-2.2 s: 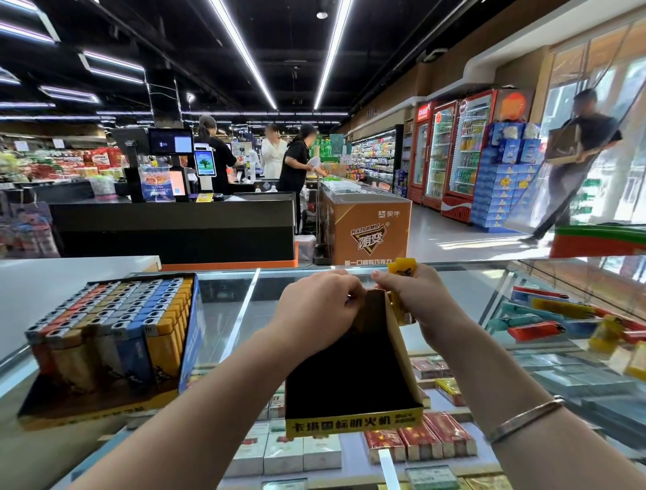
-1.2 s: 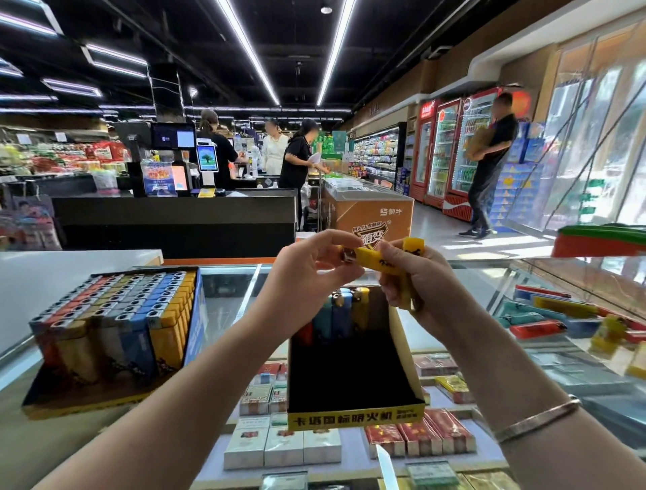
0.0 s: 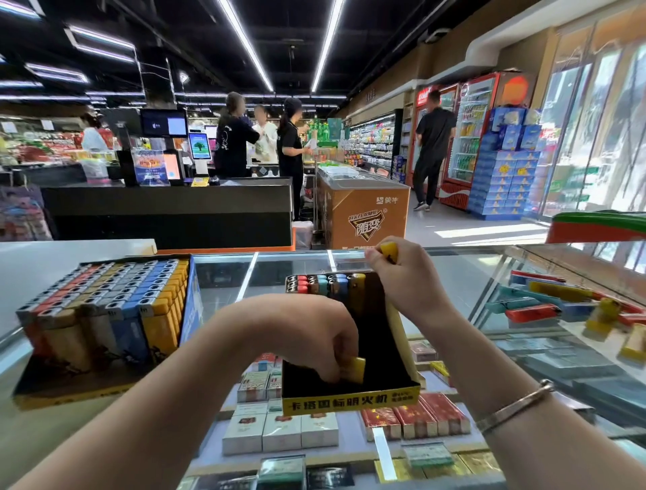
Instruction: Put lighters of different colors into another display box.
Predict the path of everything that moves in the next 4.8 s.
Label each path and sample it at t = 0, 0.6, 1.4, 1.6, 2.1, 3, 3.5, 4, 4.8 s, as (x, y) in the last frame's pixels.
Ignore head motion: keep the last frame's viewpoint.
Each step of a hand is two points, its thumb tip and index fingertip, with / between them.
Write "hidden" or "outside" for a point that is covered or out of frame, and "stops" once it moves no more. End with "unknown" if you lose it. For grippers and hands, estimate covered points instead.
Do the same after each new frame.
black and yellow cardboard display box: (348, 349) (349, 348) (348, 349) (349, 349) (349, 348) (349, 346) (350, 348) (350, 347) (381, 338)
yellow lighter: (350, 369) (358, 284) (359, 293) (361, 290) (356, 302) (357, 303) hidden hidden hidden
yellow lighter: (389, 260) (395, 259) (392, 263) (393, 263) (399, 259) (356, 257) (361, 305) (361, 308) (450, 302)
left hand: (342, 373)/(359, 367) (371, 316)/(387, 269) (378, 295)/(369, 267) (379, 300)/(366, 268) (359, 286)/(372, 271) (343, 236)/(344, 222) (369, 285)/(380, 271) (365, 296)/(379, 281) (346, 293)/(339, 254)
right hand: (366, 246)/(374, 268) (372, 246)/(374, 264) (367, 253)/(370, 273) (366, 252)/(370, 273) (375, 237)/(375, 271) (385, 228)/(383, 241) (366, 268)/(359, 278) (363, 281)/(357, 278) (405, 275)/(391, 272)

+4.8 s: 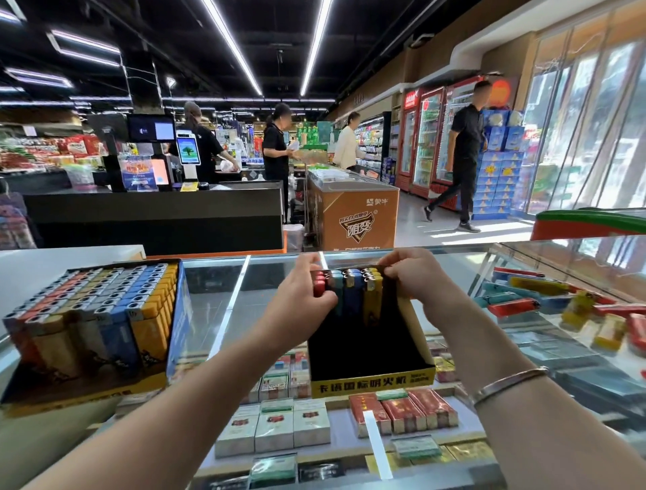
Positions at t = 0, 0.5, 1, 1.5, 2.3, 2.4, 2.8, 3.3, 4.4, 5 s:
black and yellow cardboard display box: (367, 335) (418, 338) (427, 331) (428, 330) (426, 331) (420, 331) (385, 335) (370, 335) stops
teal lighter: hidden hidden hidden hidden hidden hidden (409, 243) (361, 264) (342, 307) (341, 306)
teal lighter: hidden hidden hidden hidden hidden hidden (446, 239) (403, 267) (415, 275) (415, 276)
red lighter: (513, 307) (513, 307) (513, 307) (492, 312) (474, 283) (472, 279) (466, 216) (407, 244) (418, 255) (416, 254)
left hand: (334, 292)/(327, 255) (370, 312)/(373, 276) (385, 306)/(387, 286) (384, 303)/(388, 285) (382, 305)/(388, 287) (374, 308)/(383, 280) (335, 317)/(346, 269) (351, 272)/(347, 244) (354, 292)/(340, 284) (350, 288)/(347, 283)
right hand: (392, 274)/(377, 271) (452, 268)/(441, 271) (521, 307)/(506, 305) (502, 303)/(474, 289) (487, 293)/(483, 285) (483, 287)/(481, 284) (416, 227)/(430, 224) (371, 258)/(382, 257) (386, 270)/(385, 264) (384, 270)/(384, 264)

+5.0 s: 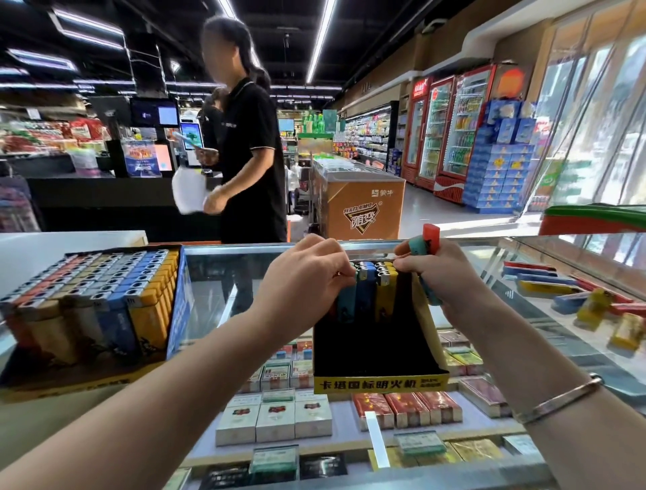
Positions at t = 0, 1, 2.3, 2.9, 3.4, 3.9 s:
teal lighter: (425, 269) (380, 270) (345, 299) (349, 298) (477, 306) (477, 306)
red lighter: (431, 245) (423, 237) (434, 247) (434, 247) (404, 246) (379, 243)
left hand: (357, 279)/(354, 274) (392, 305)/(393, 266) (351, 284)/(354, 267) (355, 291)/(356, 279) (374, 300)/(375, 245) (352, 257)/(353, 241)
right hand: (392, 262)/(392, 255) (389, 222)/(400, 237) (412, 222)/(403, 248) (411, 222)/(402, 249) (425, 203)/(368, 239) (385, 220)/(356, 198)

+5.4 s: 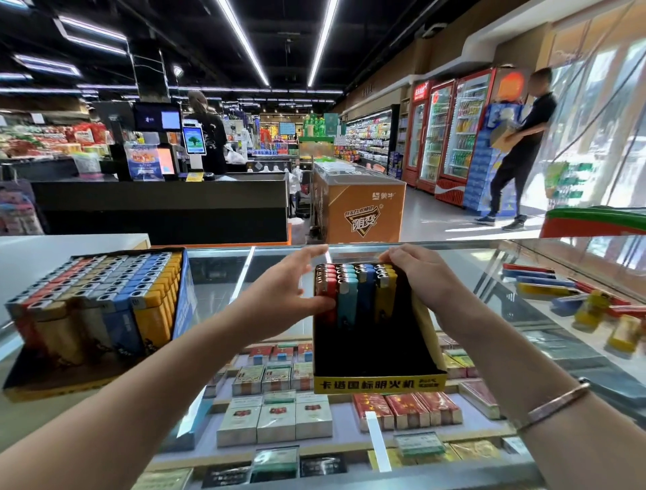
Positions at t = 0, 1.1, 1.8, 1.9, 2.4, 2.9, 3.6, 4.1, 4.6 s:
black and yellow cardboard display box: (376, 329) (464, 332) (492, 329) (489, 330) (491, 333) (447, 329) (414, 330) stops
red lighter: (328, 300) (441, 294) (441, 294) (441, 294) (441, 294) (441, 294) hidden hidden hidden
red lighter: hidden hidden hidden hidden outside (560, 272) (413, 254) (399, 261) (378, 259)
red lighter: hidden hidden hidden hidden hidden (573, 279) (437, 276) (430, 281) (461, 271)
red lighter: hidden hidden hidden hidden hidden (584, 271) (452, 238) (437, 246) (484, 231)
left hand: (337, 303)/(333, 248) (414, 325)/(412, 267) (436, 323)/(426, 262) (437, 322)/(426, 262) (432, 322)/(423, 262) (390, 302)/(393, 262) (410, 276)/(401, 228) (410, 283)/(406, 213) (389, 271)/(395, 224)
right hand: (389, 244)/(374, 263) outside outside outside (601, 328)/(625, 331) (543, 284)/(542, 270) (409, 246)/(410, 238) (392, 258)/(395, 244) (441, 217)/(443, 226)

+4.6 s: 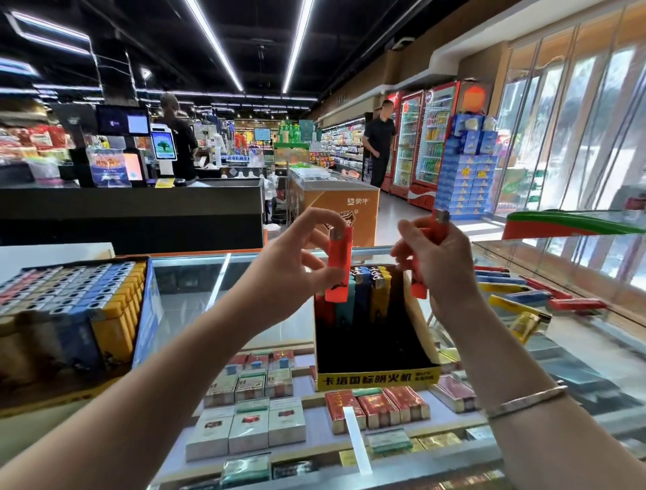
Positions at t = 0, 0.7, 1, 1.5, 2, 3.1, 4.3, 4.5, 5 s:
red lighter: (338, 264) (327, 300) (326, 300) (326, 299) hidden hidden hidden hidden hidden
red lighter: (419, 273) (412, 289) (412, 287) (399, 274) (359, 290) (328, 309) (322, 314) (322, 314) hidden
red lighter: (438, 234) (428, 250) (427, 252) (424, 242) (393, 247) (427, 250) (319, 268) (309, 280) (321, 297)
left hand: (351, 275)/(353, 230) (330, 310)/(336, 290) (331, 307)/(333, 290) (357, 303)/(357, 267) (374, 317)/(372, 296) (330, 308)/(329, 291) (332, 289)/(324, 269) (335, 301)/(325, 267) (341, 293)/(321, 286)
right hand: (399, 223)/(402, 230) (399, 231)/(397, 240) (398, 234)/(397, 244) (389, 229)/(394, 237) (355, 234)/(372, 254) (409, 229)/(401, 241) (370, 230)/(327, 223) (389, 237)/(376, 259) (383, 245)/(371, 264)

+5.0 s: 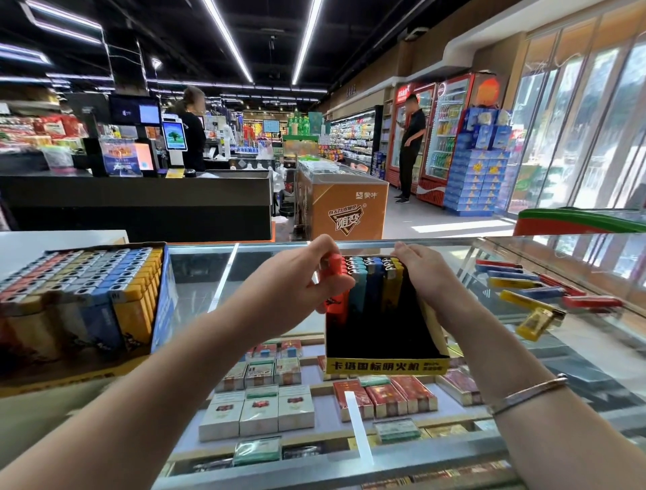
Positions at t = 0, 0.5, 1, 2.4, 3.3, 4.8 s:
black and yellow cardboard display box: (383, 317) (383, 317) (383, 317) (421, 312) (423, 310) (404, 328)
red lighter: (336, 286) (338, 305) (339, 302) (380, 298) (380, 298) hidden
bunch of yellow lighters: (535, 318) (535, 318) (535, 318) (536, 302) (507, 283) (444, 251)
left hand: (356, 283)/(337, 276) (360, 314)/(347, 284) (350, 299)/(343, 289) (379, 324)/(375, 256) (382, 324)/(388, 255) (406, 288)/(414, 267)
right hand: (396, 237)/(383, 256) (396, 238)/(383, 259) (394, 240)/(382, 260) (556, 308)/(548, 302) (524, 286)/(511, 284) (404, 224)/(412, 227)

